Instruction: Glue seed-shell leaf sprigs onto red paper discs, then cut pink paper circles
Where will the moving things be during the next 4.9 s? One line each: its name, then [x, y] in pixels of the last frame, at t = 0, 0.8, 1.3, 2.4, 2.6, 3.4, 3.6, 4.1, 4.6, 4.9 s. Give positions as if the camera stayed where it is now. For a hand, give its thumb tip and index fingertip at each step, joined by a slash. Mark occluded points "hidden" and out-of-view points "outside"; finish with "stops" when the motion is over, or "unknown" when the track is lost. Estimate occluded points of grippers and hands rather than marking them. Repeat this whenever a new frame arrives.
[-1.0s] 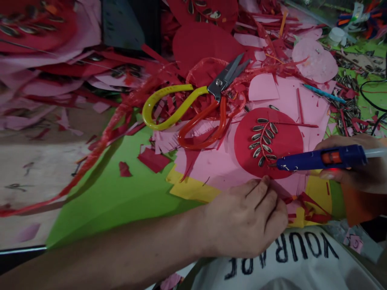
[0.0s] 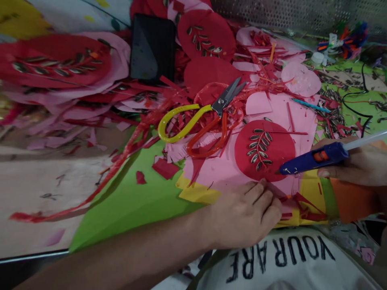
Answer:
blue hot glue gun: [320, 157] [336, 69] stops
tiny orange paper piece: hidden hidden [274, 147] [284, 160] [282, 156] [272, 168] [268, 169] [268, 169] [268, 169] hidden
left hand: [276, 208]/[276, 205] [264, 186]/[268, 193] [266, 157]/[255, 161] [257, 154]/[260, 156] [255, 161]/[260, 162] [259, 200]/[261, 198] [259, 200]/[263, 194] [257, 196]/[263, 190] [253, 185]/[267, 173] [256, 186]/[265, 176]
right hand: [318, 171]/[314, 166] [329, 75]/[329, 76] [342, 93]/[355, 81] [293, 162]/[281, 166] [290, 171]/[283, 171] [288, 181]/[277, 178] [283, 183]/[272, 181] [281, 185]/[272, 184] [280, 186]/[273, 185] [279, 187]/[271, 184]

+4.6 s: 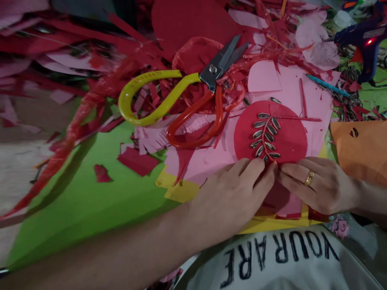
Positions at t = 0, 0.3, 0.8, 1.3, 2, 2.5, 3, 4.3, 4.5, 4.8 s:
left hand: [257, 181]/[273, 166] [260, 183]/[270, 169] [257, 182]/[270, 167] [257, 182]/[268, 170] [255, 179]/[269, 165] [243, 150]/[252, 140] [255, 151]/[238, 176] [243, 122]/[264, 141] [246, 125]/[264, 141] [238, 99]/[271, 132]
right hand: [291, 184]/[279, 181] [289, 185]/[278, 181] [289, 173]/[280, 169] [288, 177]/[281, 174] [286, 177]/[279, 172] [286, 173]/[279, 171] [286, 169]/[278, 164] [289, 162]/[272, 164] [289, 162]/[271, 164] [302, 148]/[282, 152]

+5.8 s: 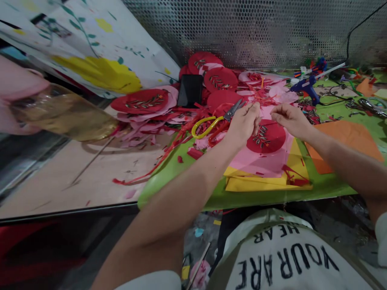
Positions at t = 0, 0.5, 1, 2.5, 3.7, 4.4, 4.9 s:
red paper disc with seed-shell sprig: [266, 136] [266, 136] [266, 136] [273, 125] [258, 115] [264, 112] [261, 110]
left hand: [265, 98]/[257, 118] [251, 101]/[244, 119] [247, 116]/[245, 114] [270, 114]/[266, 122] [241, 102]/[242, 105] [255, 111]/[257, 109] [252, 108]/[253, 104]
right hand: [268, 114]/[269, 115] [276, 123]/[273, 120] [276, 121]/[275, 122] [271, 113]/[273, 117] [285, 95]/[286, 102] [274, 108]/[279, 110] [304, 91]/[305, 88]

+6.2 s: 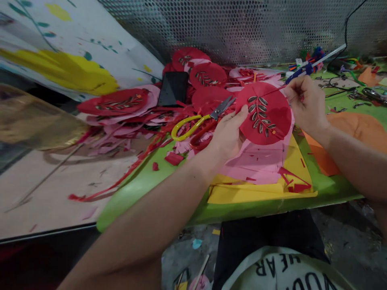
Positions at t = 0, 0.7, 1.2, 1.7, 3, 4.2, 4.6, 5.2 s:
red paper disc with seed-shell sprig: [264, 113] [273, 133] [270, 133] [271, 135] [244, 104] [262, 118] stops
black smartphone: [173, 89] [173, 89] [173, 89] [173, 89] hidden hidden [146, 49] [200, 76]
tiny orange paper piece: [273, 132] hidden hidden hidden [261, 119] hidden hidden hidden
left hand: [248, 104]/[253, 104] [257, 108]/[266, 109] unknown
right hand: [282, 88]/[281, 95] [259, 116]/[253, 114] [257, 113]/[257, 116] [258, 113]/[258, 117] [316, 65]/[310, 78] [284, 105]/[281, 105] [284, 100]/[281, 104] [256, 131]/[259, 124]

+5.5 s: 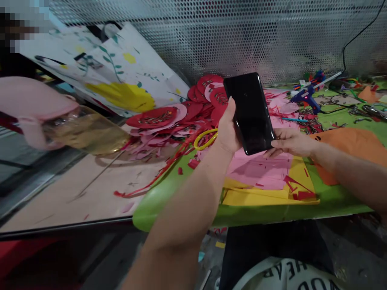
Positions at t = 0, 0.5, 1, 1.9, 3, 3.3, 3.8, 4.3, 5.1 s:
left hand: [234, 96]/[258, 102] [216, 96]/[257, 104] [213, 106]/[254, 108] [211, 106]/[254, 104] [219, 104]/[256, 103] stops
right hand: [269, 148]/[265, 142] [276, 119]/[281, 130] [262, 173]/[271, 168] [252, 182]/[264, 171] [273, 130]/[271, 122] [270, 133]/[268, 124] [270, 134]/[268, 125] stops

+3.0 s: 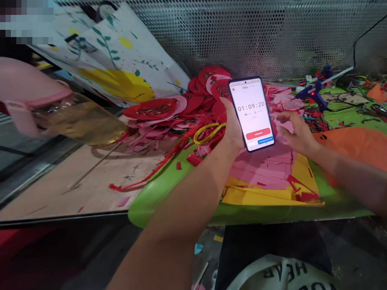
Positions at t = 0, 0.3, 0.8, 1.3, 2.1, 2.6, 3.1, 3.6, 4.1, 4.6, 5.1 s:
right hand: [277, 127]/[275, 118] [274, 131]/[272, 120] [274, 132]/[271, 121] [275, 132]/[272, 121] [277, 132]/[271, 121] [279, 131]/[272, 121] [279, 132]/[271, 121] [278, 132]/[272, 121] [279, 131]/[272, 120] [278, 132]/[272, 131] [274, 135]/[270, 140]

